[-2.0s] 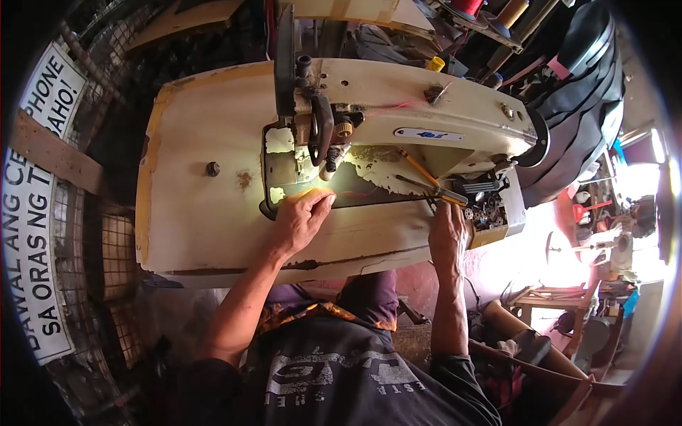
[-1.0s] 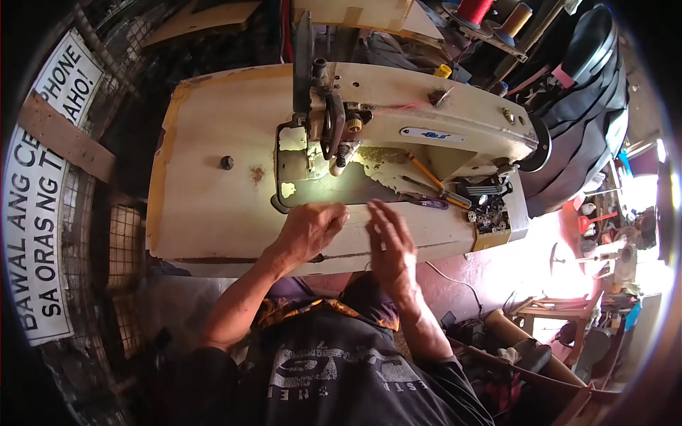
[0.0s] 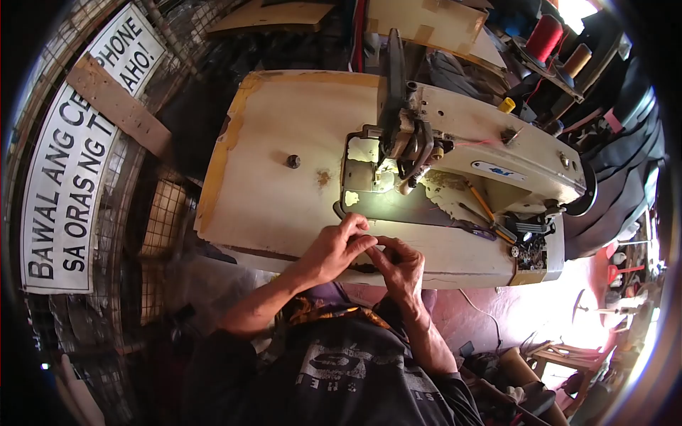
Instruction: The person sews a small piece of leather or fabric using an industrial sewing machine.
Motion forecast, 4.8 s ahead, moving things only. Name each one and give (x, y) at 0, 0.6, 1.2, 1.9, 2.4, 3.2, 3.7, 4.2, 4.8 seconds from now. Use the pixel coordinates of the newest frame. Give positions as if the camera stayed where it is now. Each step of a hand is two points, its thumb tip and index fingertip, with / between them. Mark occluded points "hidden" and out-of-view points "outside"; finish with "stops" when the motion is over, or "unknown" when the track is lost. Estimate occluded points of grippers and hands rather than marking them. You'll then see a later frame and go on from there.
small metal bobbin case: hidden (363, 220) (379, 245) (401, 272) (400, 275) hidden hidden hidden hidden
left hand: (373, 240)/(364, 225) (358, 226)/(368, 211) (377, 251)/(385, 236) (396, 276)/(403, 235) (399, 278)/(403, 234) (346, 277)/(356, 276) (307, 217)/(313, 214) (317, 209)/(322, 208) (318, 208)/(322, 207)
right hand: (369, 249)/(372, 241) (374, 247)/(376, 236) (390, 259)/(393, 258) (413, 260)/(417, 249) (437, 259)/(447, 253) (445, 235)/(448, 233) stops

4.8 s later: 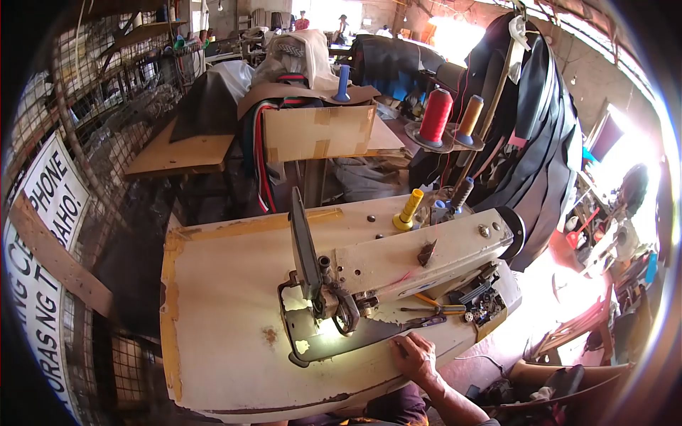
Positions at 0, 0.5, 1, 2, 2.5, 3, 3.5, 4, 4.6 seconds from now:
red needle thread: (396, 280) (396, 280) (396, 280) (396, 280) (396, 280) (374, 313) (373, 305) (371, 313) (373, 327)
left hand: (274, 352)/(277, 349) (275, 353)/(278, 351) (272, 361)/(274, 358) outside/(375, 425) (342, 366)/(346, 361) (335, 335)/(340, 336) (333, 326)/(336, 327) (331, 332)/(336, 331) (370, 338)/(373, 333)
right hand: (394, 345)/(396, 341) (394, 345)/(397, 341) (395, 345)/(397, 340) (396, 347)/(400, 347) (366, 391)/(336, 385) (388, 328)/(394, 325) (388, 322)/(392, 313) (383, 330)/(379, 318) (375, 328)/(377, 320)

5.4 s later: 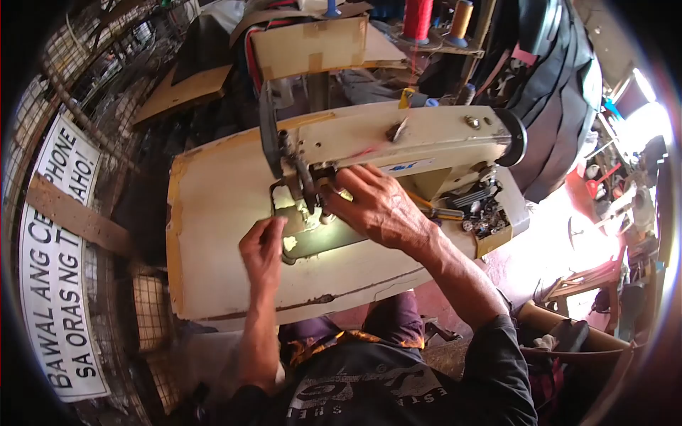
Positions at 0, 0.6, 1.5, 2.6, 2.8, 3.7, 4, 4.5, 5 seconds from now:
red needle thread: (309, 202) (262, 233) (265, 398) (371, 190) (349, 187) (346, 176) (344, 177) (332, 180) (291, 214)
left hand: (281, 220)/(283, 222) (206, 267)/(203, 260) (256, 373)/(239, 371) (310, 202)/(286, 167) (303, 206)/(283, 167) (290, 201)/(286, 183) (289, 201)/(285, 181) (293, 193)/(293, 184) (242, 208)/(247, 206)
right hand: (342, 213)/(331, 197) (413, 37)/(405, 32) (281, 368)/(260, 348) (344, 211)/(349, 207) (324, 210)/(328, 205) (320, 204)/(318, 201) (318, 202)/(316, 198) (313, 198)/(312, 198) (314, 227)/(317, 211)

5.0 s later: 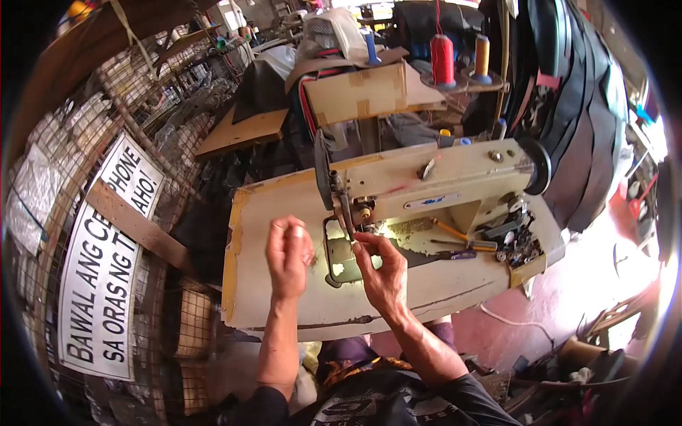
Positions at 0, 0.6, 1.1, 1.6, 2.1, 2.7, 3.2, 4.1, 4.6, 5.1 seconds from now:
red needle thread: (336, 232) (336, 269) (340, 262) (339, 241) (358, 296) (353, 254) (354, 257) (357, 253) (362, 248) (361, 246)
left hand: (299, 227)/(303, 226) (330, 292)/(332, 291) (327, 250)/(335, 249) (329, 231)/(336, 231) (350, 292)/(365, 285) (349, 259)/(347, 256) (348, 262)/(346, 258) (359, 262)/(351, 253) (349, 251)/(348, 249) (350, 247)/(350, 253)
right hand: (355, 247)/(359, 235) (337, 272)/(335, 261) (351, 271)/(349, 267) (337, 248)/(344, 262) (356, 311)/(360, 311) (356, 259)/(359, 254) (360, 258)/(363, 254) (364, 254)/(364, 249) (374, 246)/(374, 245) (373, 245)/(375, 247)

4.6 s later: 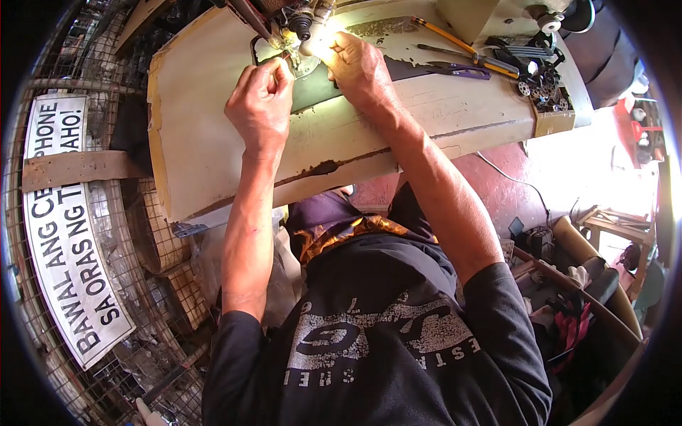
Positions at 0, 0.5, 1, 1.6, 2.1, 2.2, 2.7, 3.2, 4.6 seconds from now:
red needle thread: (302, 58) (300, 56) (299, 56) (299, 55) (292, 53) (292, 54) (305, 65) (374, 152) (289, 52)
left hand: (281, 66)/(278, 63) (282, 59)/(282, 69) (279, 62)/(280, 69) (282, 58)/(284, 61) (285, 55)/(283, 52) (285, 55)/(282, 52) (285, 69)/(277, 51) (359, 170)/(369, 151) (277, 60)/(278, 57)
right hand: (321, 51)/(324, 52) (320, 51)/(325, 55) (318, 52)/(326, 55) (319, 52)/(325, 55) (294, 53)/(300, 52) (296, 55)/(299, 53) (321, 68)/(323, 64) (390, 165)/(390, 164) (301, 59)/(303, 52)

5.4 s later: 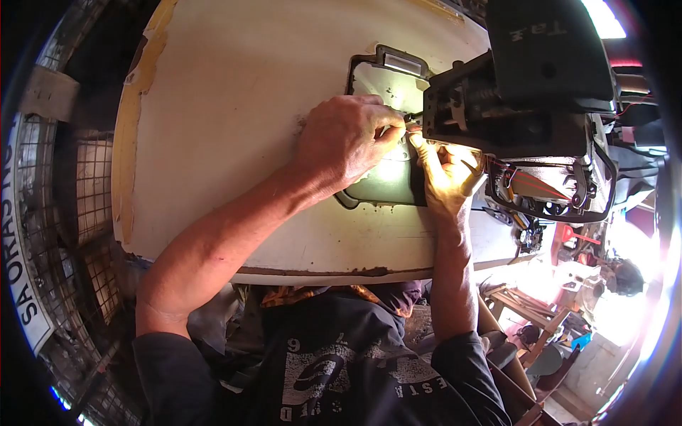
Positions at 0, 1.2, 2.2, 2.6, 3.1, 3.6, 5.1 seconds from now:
red needle thread: (409, 128) (409, 127) (437, 141) (439, 207) (443, 211) (414, 152) (422, 168)
left hand: (392, 130)/(393, 123) (392, 129)/(396, 123) (390, 174)/(417, 147) (405, 227)/(420, 206) (409, 229)/(446, 210) (388, 195)/(413, 181) (431, 199)/(417, 204)
right hand: (414, 139)/(419, 140) (412, 139)/(415, 135) (443, 183)/(451, 180) (452, 239)/(461, 233) (443, 240)/(444, 239) (422, 162)/(430, 156) (612, 186)/(612, 175)

